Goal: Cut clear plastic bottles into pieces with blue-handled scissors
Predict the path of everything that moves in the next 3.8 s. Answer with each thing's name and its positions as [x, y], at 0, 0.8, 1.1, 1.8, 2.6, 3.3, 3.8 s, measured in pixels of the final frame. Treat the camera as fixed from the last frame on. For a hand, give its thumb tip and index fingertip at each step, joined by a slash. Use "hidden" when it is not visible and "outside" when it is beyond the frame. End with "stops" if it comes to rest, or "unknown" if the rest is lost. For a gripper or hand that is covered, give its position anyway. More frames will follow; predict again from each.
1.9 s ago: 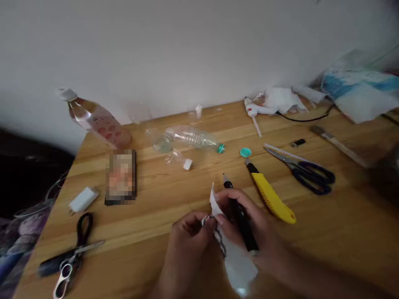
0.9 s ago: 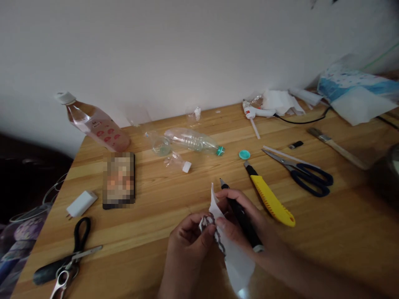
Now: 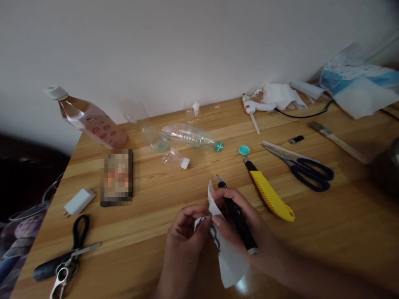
white paper with dark traced pattern: [227, 247] [225, 247] [223, 245] [222, 246] [227, 239] stops
left hand: [210, 219]/[203, 213] [208, 220]/[199, 210] [206, 216]/[201, 208] [209, 218]/[199, 212] [213, 222]/[204, 212] [212, 224]/[201, 206] [212, 223]/[203, 207]
right hand: [216, 215]/[215, 199] [215, 218]/[216, 203] [216, 215]/[214, 202] [215, 214]/[214, 205] [218, 217]/[218, 198] [217, 222]/[213, 199] [216, 224]/[213, 202]

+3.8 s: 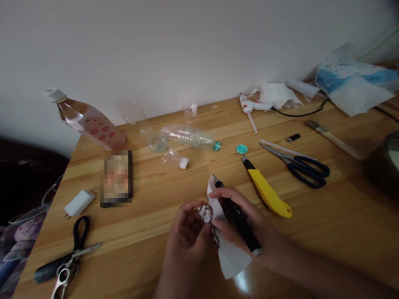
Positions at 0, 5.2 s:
white paper with dark traced pattern: [226, 238] [199, 202]
black pen-shaped tool: [239, 219] [250, 162]
left hand: [210, 221]/[202, 206] [86, 236]/[107, 206]

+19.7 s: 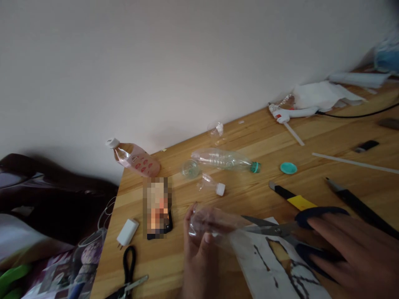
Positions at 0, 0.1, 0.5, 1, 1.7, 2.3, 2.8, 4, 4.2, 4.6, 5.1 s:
blue-handled scissors: [294, 233] [293, 233] [297, 230] [309, 230] [309, 232] [305, 229] [305, 230] [299, 230] [299, 228] [303, 230] [302, 228]
clear plastic bottle body with top cut off: [217, 227] [215, 226] [213, 227] [218, 231] [219, 234] [218, 232] [218, 234] [220, 239] [220, 240] [222, 243] [224, 243]
left hand: [202, 230]/[194, 206] [202, 230]/[194, 206] [206, 229]/[194, 205] [212, 237]/[195, 205] [217, 238]/[197, 207] stops
right hand: [311, 245]/[302, 224] [312, 246]/[303, 223] [325, 238]/[307, 221] [336, 227]/[312, 212] [329, 231]/[305, 210] [327, 228]/[306, 213] [325, 230]/[313, 221] [323, 230]/[310, 222] [325, 229]/[312, 223] [327, 228]/[315, 226] [323, 228]/[311, 222]

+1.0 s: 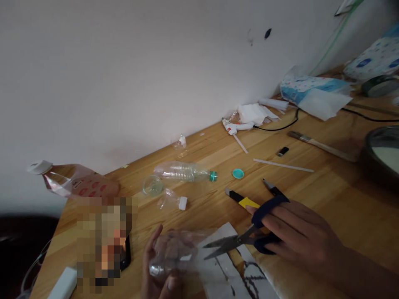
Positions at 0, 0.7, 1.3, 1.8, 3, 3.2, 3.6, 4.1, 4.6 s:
clear plastic bottle body with top cut off: [178, 256] [179, 259] [177, 258] [178, 260] [179, 265] [179, 266] [181, 270] stops
right hand: [267, 226]/[252, 216] [265, 230]/[247, 216] [264, 228]/[250, 217] [264, 230]/[256, 223] [262, 230]/[254, 224] [264, 229]/[256, 225] [265, 227]/[257, 227] [264, 228]/[256, 224] [261, 227]/[254, 224]

